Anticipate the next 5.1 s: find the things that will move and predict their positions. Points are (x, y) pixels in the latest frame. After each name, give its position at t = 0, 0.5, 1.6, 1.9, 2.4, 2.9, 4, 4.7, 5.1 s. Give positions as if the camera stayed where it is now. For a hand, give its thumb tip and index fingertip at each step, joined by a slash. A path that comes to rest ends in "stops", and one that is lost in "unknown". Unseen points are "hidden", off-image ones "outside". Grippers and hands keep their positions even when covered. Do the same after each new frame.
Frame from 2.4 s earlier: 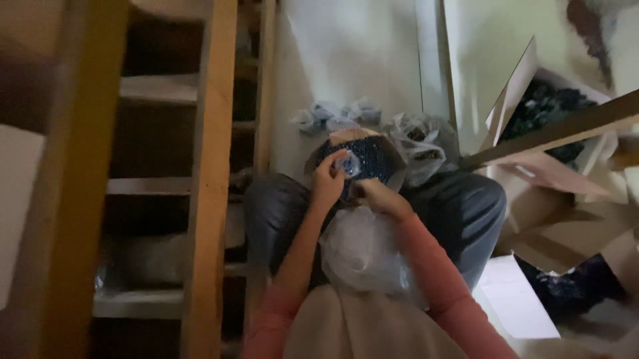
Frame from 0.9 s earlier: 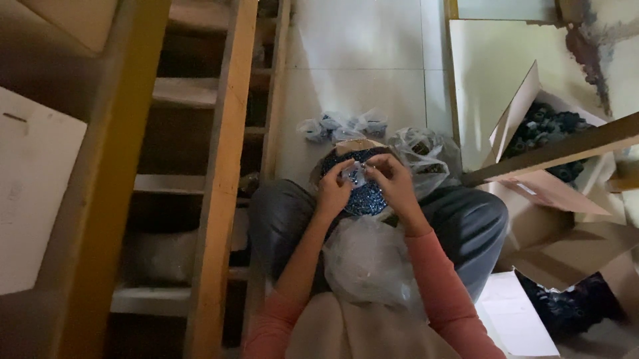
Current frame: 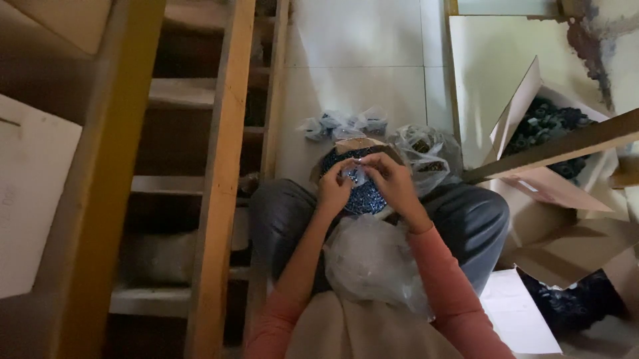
right hand: (365, 167)/(362, 157) (366, 165)/(362, 155) (370, 178)/(371, 166) (369, 180)/(367, 170) (385, 170)/(383, 162) (368, 170)/(368, 163) (366, 164)/(366, 162) (371, 165)/(368, 151) (373, 161)/(371, 147)

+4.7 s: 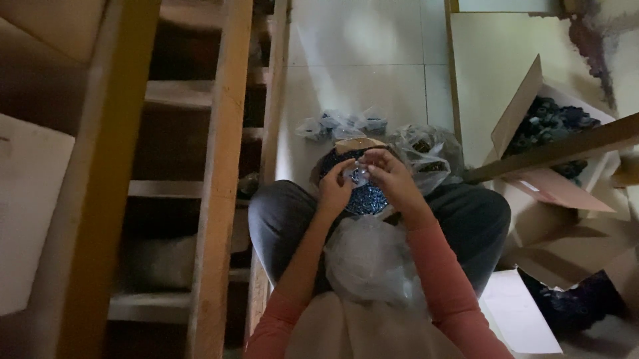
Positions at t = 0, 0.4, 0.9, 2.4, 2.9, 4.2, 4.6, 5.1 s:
right hand: (370, 168)/(368, 154) (372, 164)/(370, 151) (378, 165)/(372, 156) (386, 182)/(378, 176) (365, 173)/(360, 165) (384, 176)/(381, 171) (360, 164)/(357, 161) (384, 182)/(375, 178)

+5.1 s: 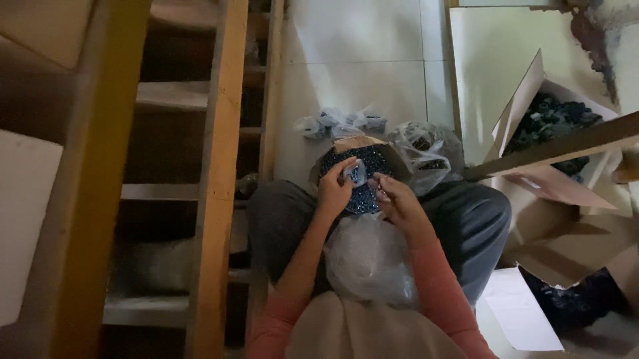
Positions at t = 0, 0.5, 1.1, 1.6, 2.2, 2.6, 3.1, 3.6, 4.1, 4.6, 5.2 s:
small clear plastic pouch of beads: (355, 175) (351, 177) (355, 175) (356, 176) (356, 175) (355, 174) (360, 183) (377, 166) (423, 107) (399, 123) (399, 123)
left hand: (346, 175)/(355, 154) (345, 179)/(350, 161) (346, 180)/(354, 159) (344, 179)/(352, 161) (346, 177)/(356, 157) (346, 178)/(354, 159) (350, 174)/(354, 157) (364, 148)/(363, 135) (409, 101)/(412, 88) (391, 121)/(389, 109) (349, 269)/(359, 244)
right hand: (384, 182)/(374, 177) (360, 173)/(352, 159) (372, 173)/(366, 162) (366, 175)/(360, 154) (382, 174)/(382, 151) (364, 178)/(357, 152) (369, 180)/(368, 176) (395, 165)/(392, 161) (437, 105)/(437, 104) (427, 133)/(427, 125) (393, 264)/(392, 247)

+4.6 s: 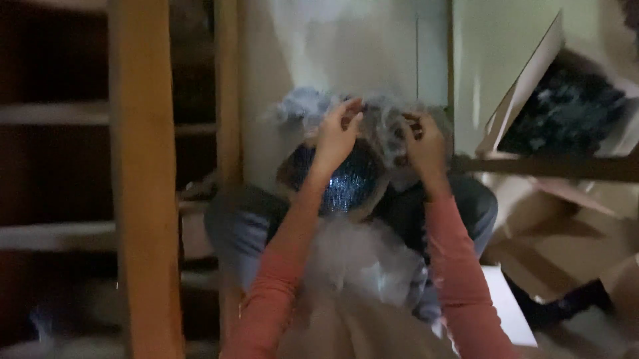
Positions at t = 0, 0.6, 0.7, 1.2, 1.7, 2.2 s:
large crumpled translucent plastic bag: (361, 263) (347, 271) (346, 272) (358, 265) (358, 269) (357, 281)
left hand: (360, 116)/(359, 99) (311, 287)/(321, 263) (301, 283)/(303, 267) (333, 292)/(345, 289) (336, 279)/(343, 270) (330, 285)/(328, 256)
right hand: (403, 128)/(405, 117) (360, 277)/(359, 260) (356, 284)/(355, 272) (366, 271)/(368, 252) (371, 279)/(367, 271) (391, 294)/(378, 302)

